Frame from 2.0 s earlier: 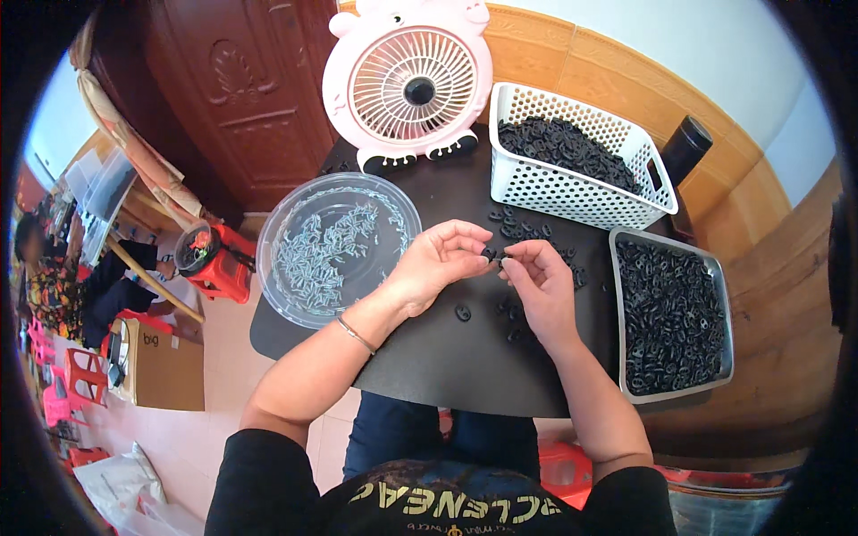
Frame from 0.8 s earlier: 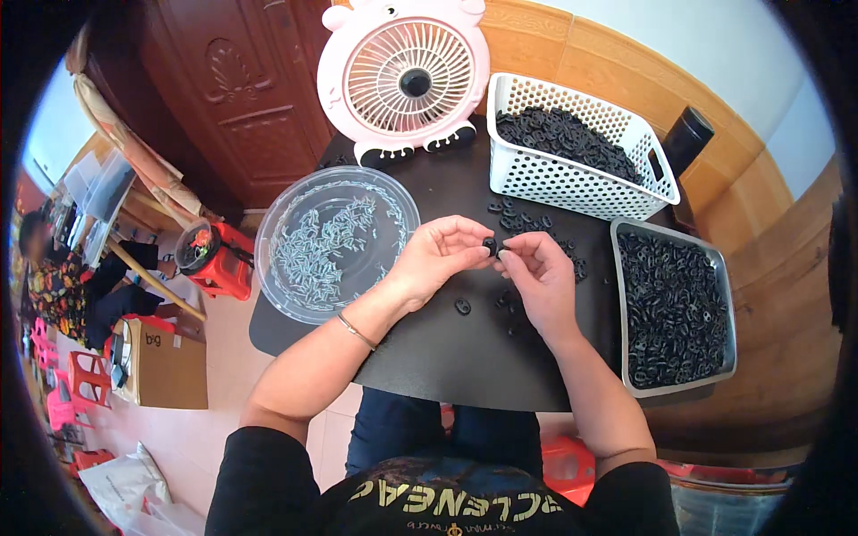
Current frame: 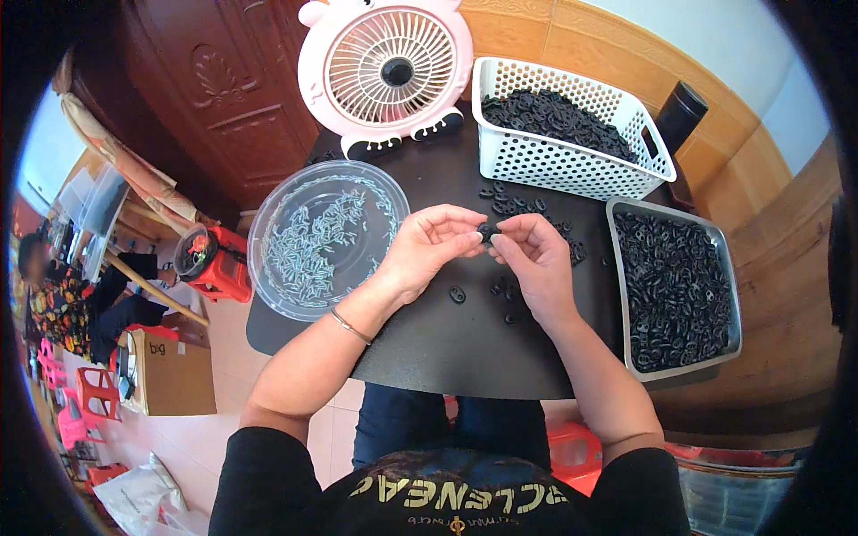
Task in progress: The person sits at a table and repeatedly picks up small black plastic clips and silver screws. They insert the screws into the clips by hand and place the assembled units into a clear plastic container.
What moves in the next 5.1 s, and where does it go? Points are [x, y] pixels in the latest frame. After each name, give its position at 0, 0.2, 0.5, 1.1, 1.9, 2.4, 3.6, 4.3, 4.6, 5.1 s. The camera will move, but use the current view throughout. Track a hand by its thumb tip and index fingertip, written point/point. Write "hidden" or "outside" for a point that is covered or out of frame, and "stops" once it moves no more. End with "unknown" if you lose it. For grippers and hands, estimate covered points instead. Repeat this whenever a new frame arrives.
left hand: [476, 237]/[482, 221] [477, 238]/[483, 223] [476, 240]/[484, 227] [471, 228]/[471, 225] [474, 243]/[473, 242] [474, 229]/[473, 230] [442, 396]/[439, 392] [411, 393]/[441, 377] [425, 404]/[458, 388] [365, 434]/[367, 427]
right hand: [497, 239]/[501, 230] [497, 240]/[500, 231] [494, 242]/[497, 234] [481, 254]/[483, 225] [480, 260]/[488, 240] [486, 243]/[496, 223] [415, 333]/[383, 322] [455, 372]/[421, 357] [474, 392]/[437, 382] [529, 362]/[521, 354]

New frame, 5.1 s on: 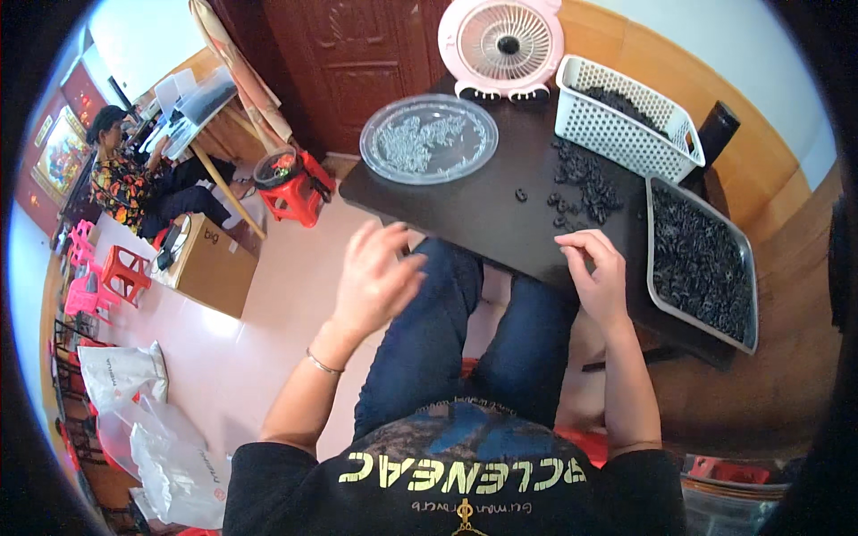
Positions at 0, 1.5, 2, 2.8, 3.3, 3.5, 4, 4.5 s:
left hand: [411, 279]/[419, 263] [374, 200]/[359, 161] [377, 196]/[373, 163] [380, 195]/[373, 158] [376, 199]/[369, 162] [373, 201]/[367, 165] [367, 199]/[355, 161] [429, 145]/[437, 136]
right hand: [567, 250]/[562, 240] [582, 250]/[582, 244] [575, 255]/[575, 245] [575, 252]/[576, 243] [573, 257]/[576, 238] [566, 266]/[570, 245] [509, 154]/[507, 107] [555, 194]/[558, 162]

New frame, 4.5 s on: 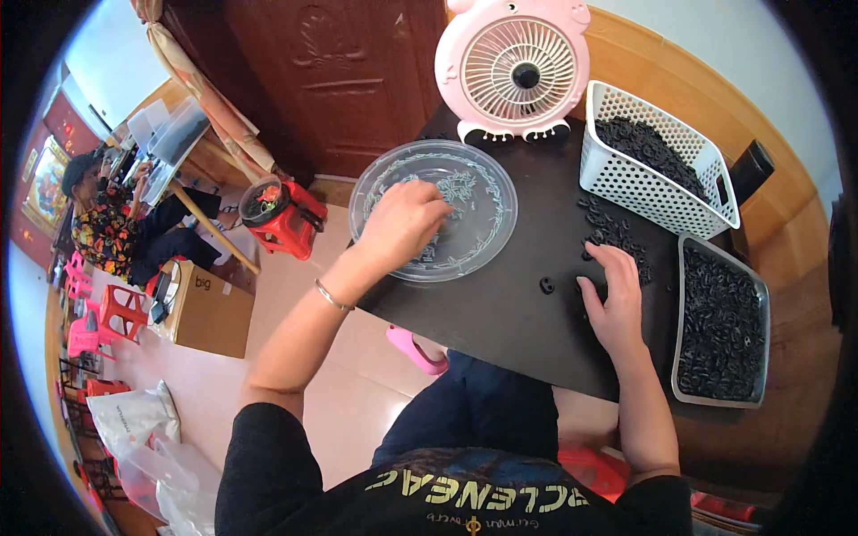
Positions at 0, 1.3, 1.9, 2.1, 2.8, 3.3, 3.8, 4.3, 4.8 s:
left hand: [439, 223]/[447, 210] [459, 204]/[455, 202] [561, 203]/[558, 196] [591, 211]/[588, 204] [594, 245]/[599, 240] [595, 237]/[598, 234] stops

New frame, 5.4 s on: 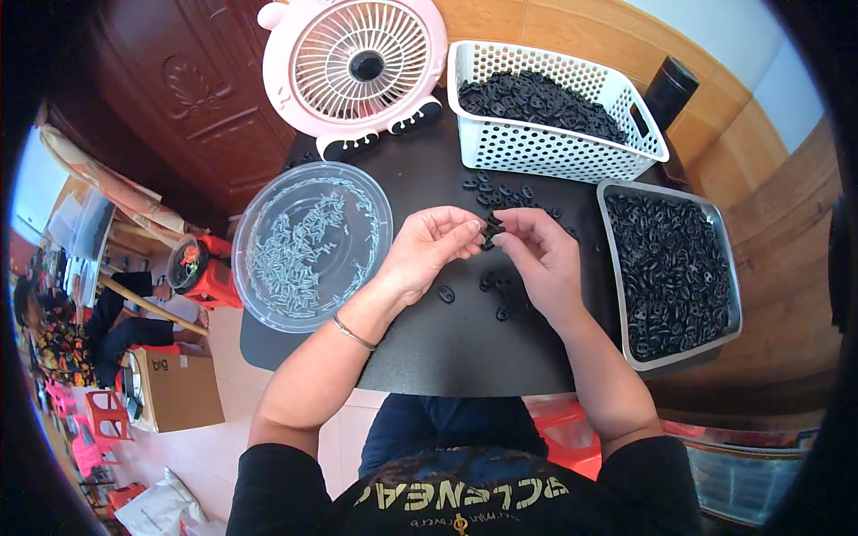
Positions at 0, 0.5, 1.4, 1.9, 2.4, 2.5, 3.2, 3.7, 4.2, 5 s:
small black plastic clip: [492, 226] [491, 229] [492, 225] [489, 228] [491, 225] [489, 226] [488, 232] [521, 205] [515, 210] [493, 220]
left hand: [475, 224]/[483, 226] [479, 229]/[485, 234] [475, 217]/[480, 229] [482, 231]/[480, 235] [477, 221]/[480, 229] [478, 223]/[480, 234] [481, 233]/[480, 237] [477, 236]/[489, 214] [468, 252]/[468, 238] [470, 222]/[475, 204]

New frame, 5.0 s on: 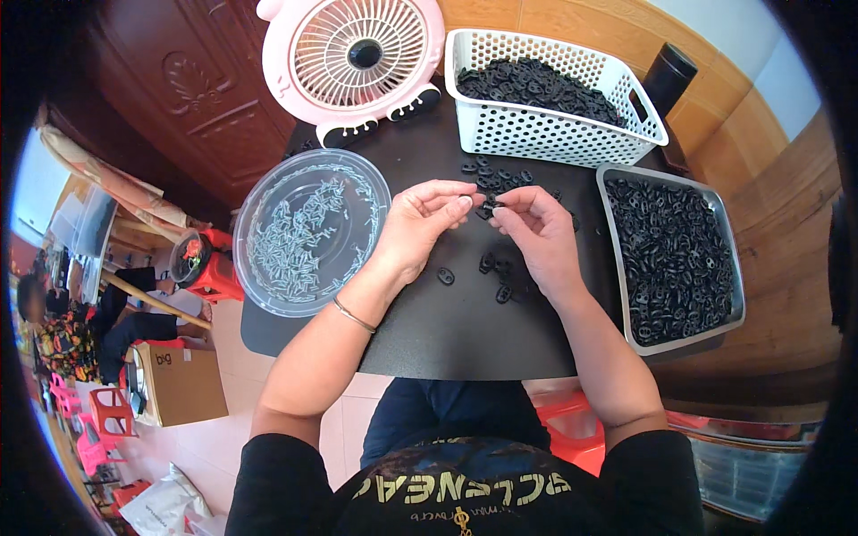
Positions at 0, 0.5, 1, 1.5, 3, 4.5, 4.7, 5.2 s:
small black plastic clip: [492, 202] [489, 202] [487, 206] [488, 207] [486, 224] hidden hidden hidden
small black plastic clip: [487, 263] [487, 263] [487, 263] [487, 263] [487, 263] [487, 263] [482, 266] [467, 271]
left hand: [469, 204]/[474, 187] [474, 212]/[482, 189] [480, 217]/[488, 193] [481, 219]/[488, 196] [476, 218]/[464, 210] [413, 251]/[417, 233] [434, 264]/[438, 243] [369, 225]/[370, 209]
right hand: [500, 213]/[500, 204] [499, 213]/[500, 204] [498, 215]/[501, 205] [498, 217]/[501, 208] [481, 239]/[484, 210] [504, 253]/[496, 240] [510, 267]/[504, 255] [514, 244]/[508, 231]

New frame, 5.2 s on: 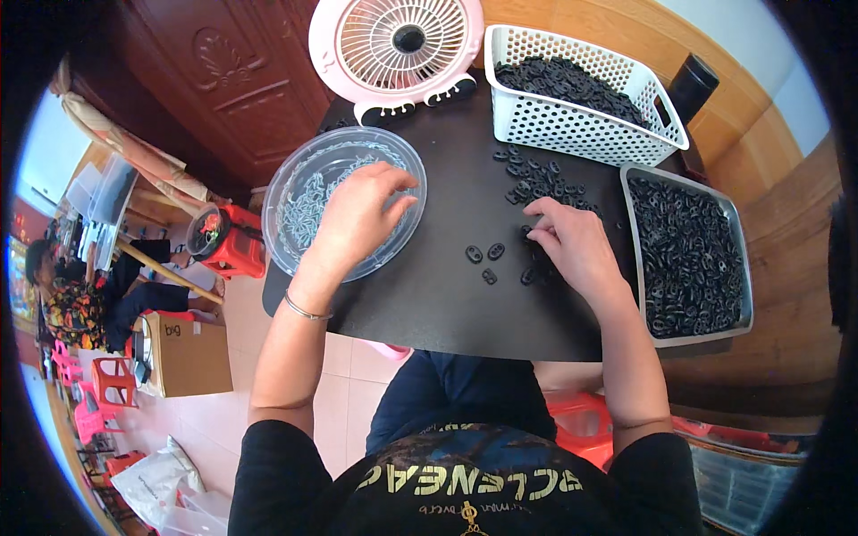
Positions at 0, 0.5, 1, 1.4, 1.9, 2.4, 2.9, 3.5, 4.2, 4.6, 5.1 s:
left hand: [405, 199]/[407, 184] [386, 195]/[391, 186] [394, 197]/[394, 192] [509, 193]/[511, 183] [507, 198]/[508, 183] [506, 198]/[507, 180] [511, 203]/[510, 179] [511, 196]/[512, 202] [514, 198]/[513, 199] [514, 197]/[511, 204] [506, 210]/[505, 207]
right hand: [541, 230]/[536, 217] [525, 211]/[522, 198] [525, 206]/[518, 201] [530, 199]/[520, 188] [529, 204]/[524, 193] [529, 204]/[527, 194] [526, 204]/[527, 196] [527, 203]/[526, 195] [528, 203]/[528, 195] [527, 202]/[527, 195] [524, 207]/[523, 203]

